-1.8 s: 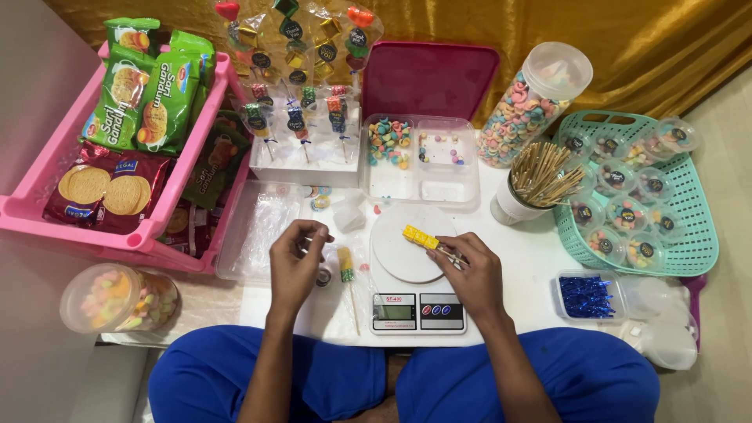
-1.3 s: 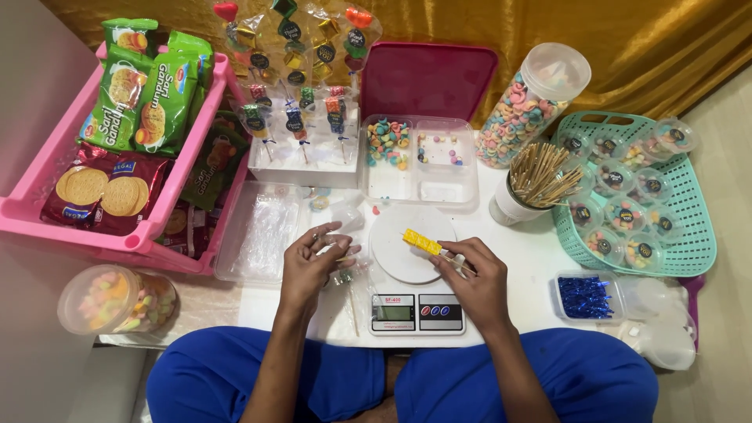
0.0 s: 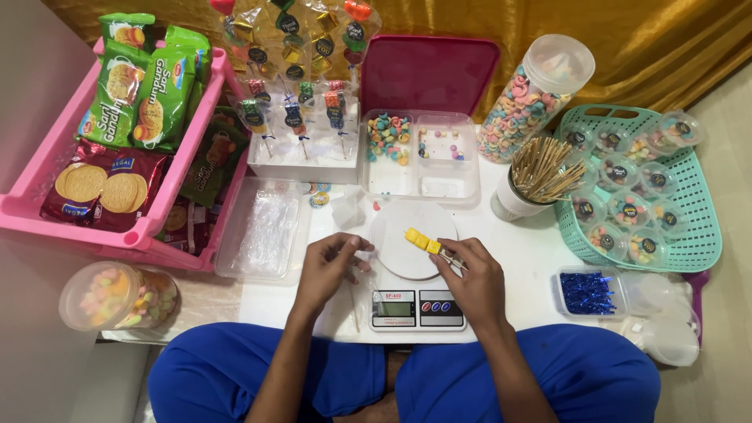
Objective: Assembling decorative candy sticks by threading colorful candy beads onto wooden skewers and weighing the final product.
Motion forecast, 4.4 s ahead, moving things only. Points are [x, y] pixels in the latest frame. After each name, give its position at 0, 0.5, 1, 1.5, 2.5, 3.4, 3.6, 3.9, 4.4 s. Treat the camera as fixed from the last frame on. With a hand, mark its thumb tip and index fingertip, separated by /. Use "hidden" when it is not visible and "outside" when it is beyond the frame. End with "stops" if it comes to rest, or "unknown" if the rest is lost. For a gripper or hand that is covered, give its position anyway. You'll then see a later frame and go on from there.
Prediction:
small clear plastic bag: [364, 255] [374, 255] [378, 255] stops
left hand: [357, 240]/[365, 245] [369, 244]/[376, 250] [374, 244]/[383, 245] [385, 248]/[397, 243] [383, 248]/[395, 246] [385, 251]/[397, 249] [385, 251]/[397, 248] [385, 251]/[398, 248] [380, 247]/[392, 243]
right hand: [434, 259]/[441, 243] [433, 257]/[438, 242] [429, 259]/[435, 246] [429, 260]/[435, 246] [430, 266]/[428, 246] [422, 273]/[424, 245] [426, 271]/[426, 245] [429, 268]/[426, 246] [429, 262]/[426, 245]

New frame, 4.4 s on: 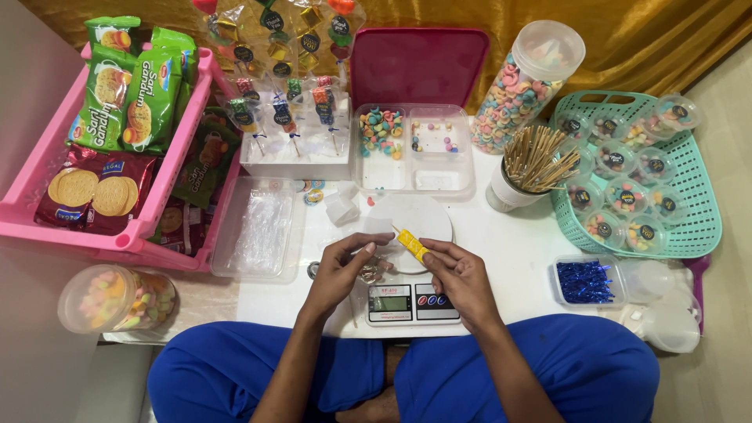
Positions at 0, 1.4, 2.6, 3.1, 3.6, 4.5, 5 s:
wooden skewer with yellow candies: [415, 247] [432, 233] [437, 231] [442, 228] [431, 238] [405, 265] [402, 266]
small clear plastic bag: [375, 255] [428, 295] [433, 302] [432, 306] [359, 305] [349, 296] [349, 297]
left hand: [375, 244]/[387, 240] [440, 299]/[439, 299] [441, 305]/[438, 302] [444, 308]/[440, 306] [382, 276]/[379, 276] [362, 299]/[358, 293] [359, 299]/[358, 293]
right hand: [424, 258]/[422, 241] [439, 252]/[434, 234] [443, 248]/[439, 232] [449, 245]/[444, 229] [446, 249]/[441, 234] [423, 273]/[413, 257] [419, 272]/[410, 255]

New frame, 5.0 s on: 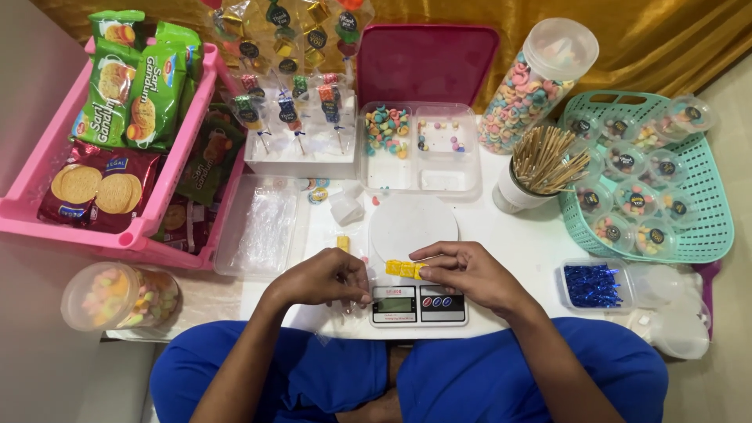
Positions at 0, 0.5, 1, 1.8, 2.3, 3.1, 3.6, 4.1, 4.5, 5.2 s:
wooden skewer with yellow candies: [407, 269] [405, 279] [411, 265] [408, 259] [408, 257] [407, 254] [403, 273] [397, 295] [395, 300] [387, 287]
small clear plastic bag: [353, 300] [348, 308] [353, 298] [353, 295] [351, 289] [353, 292] [357, 290] [368, 307] [374, 315] [384, 306]
left hand: [363, 303]/[361, 296] [363, 302]/[364, 303] [364, 296]/[364, 293] [368, 295]/[370, 293] [371, 288]/[364, 284] [375, 294]/[372, 287] [371, 292]/[371, 282] [378, 306]/[378, 302] [387, 314]/[392, 307] [395, 293]/[397, 289]
right hand: [424, 275]/[415, 258] [422, 281]/[412, 265] [427, 268]/[418, 251] [424, 264]/[415, 246] [425, 264]/[416, 242] [423, 264]/[415, 241] [420, 281]/[409, 257] [412, 298]/[400, 271] [408, 306]/[397, 277] [428, 260]/[423, 256]

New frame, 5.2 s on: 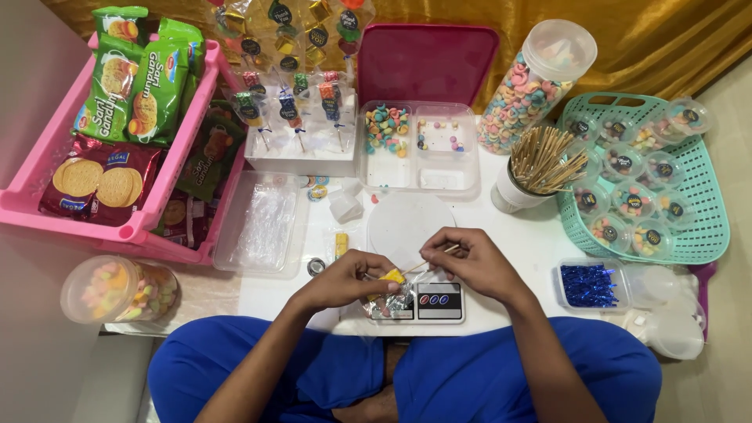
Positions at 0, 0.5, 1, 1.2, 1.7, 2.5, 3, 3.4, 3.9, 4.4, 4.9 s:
wooden skewer with yellow candies: [388, 282] [383, 294] [380, 290] [378, 281] [371, 256] stops
small clear plastic bag: [384, 301] [386, 290] [384, 279] [380, 262] [370, 245] stops
left hand: [395, 288]/[398, 284] [396, 278]/[402, 272] [392, 266]/[396, 255] [386, 254]/[389, 241] [354, 224]/[366, 212] [361, 242]/[363, 218] [355, 233]/[351, 213] [357, 236]/[353, 216] [359, 236]/[355, 215] [363, 235]/[366, 228] [356, 227]/[365, 226]
right hand: [429, 256]/[424, 252] [423, 241]/[417, 246] [422, 231]/[411, 220] [422, 232]/[417, 212] [372, 280]/[373, 270] [372, 281]/[374, 271] [377, 274]/[376, 276] [375, 279]/[371, 277] [375, 280]/[372, 276] [375, 279]/[375, 271] [378, 273]/[371, 271]

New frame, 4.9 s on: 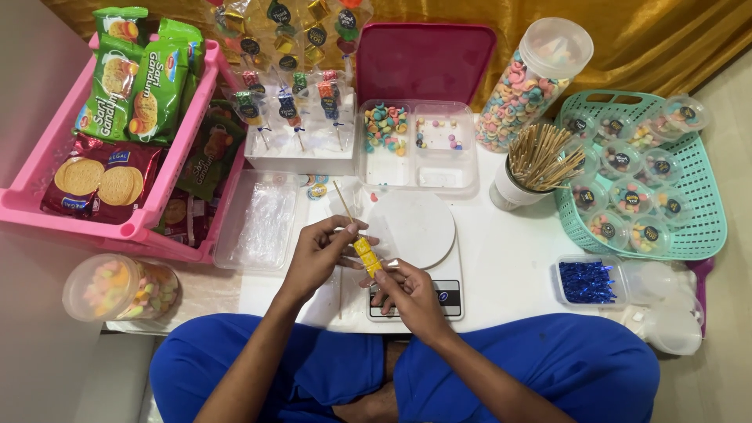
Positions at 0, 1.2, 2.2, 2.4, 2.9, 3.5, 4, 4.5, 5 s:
wooden skewer with yellow candies: [368, 256] [372, 256] [369, 251] [371, 248] [374, 263] [390, 295] [386, 291] [381, 288] [380, 287]
small clear plastic bag: [369, 243] [373, 242] [370, 241] [372, 239] [377, 249] [396, 281] [394, 272] stops
left hand: [355, 226]/[364, 225] [370, 245]/[371, 235] [368, 240]/[365, 229] [369, 243]/[365, 226] [375, 258]/[373, 240] [395, 293]/[400, 275] [392, 287]/[394, 273] [388, 282]/[392, 268] [389, 280]/[393, 266]
right hand: [377, 272]/[371, 270] [377, 270]/[373, 262] [375, 276]/[376, 265] [378, 272]/[377, 262] [416, 244]/[408, 232] [428, 234]/[425, 220] [433, 230]/[427, 224] [431, 229]/[423, 220] [415, 242]/[422, 219]

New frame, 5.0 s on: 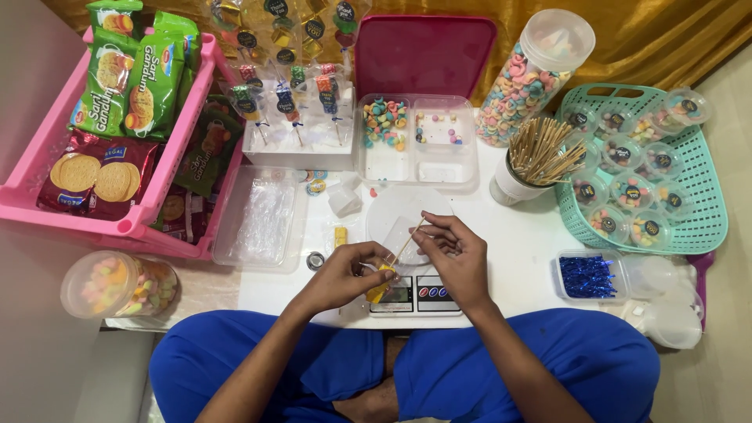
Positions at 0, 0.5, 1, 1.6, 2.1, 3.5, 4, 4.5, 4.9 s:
wooden skewer with yellow candies: [380, 283] [385, 282] [386, 277] [392, 259] [390, 261] [378, 243] stops
small clear plastic bag: [390, 263] [394, 265] [395, 256] [393, 243] [393, 243] [377, 236] stops
left hand: [388, 276]/[392, 262] [392, 277]/[394, 261] [393, 277]/[394, 262] [390, 255]/[388, 239] [387, 253]/[384, 243] [372, 236]/[373, 224] [368, 232]/[373, 225] [380, 244]/[373, 223] [379, 246]/[374, 227]
right hand: [415, 238]/[421, 214] [423, 230]/[425, 215] [434, 223]/[434, 202] [404, 248]/[402, 243] [400, 250]/[398, 243] [387, 264]/[385, 249] [388, 263]/[386, 252] [390, 261]/[389, 250] [397, 257]/[393, 244]

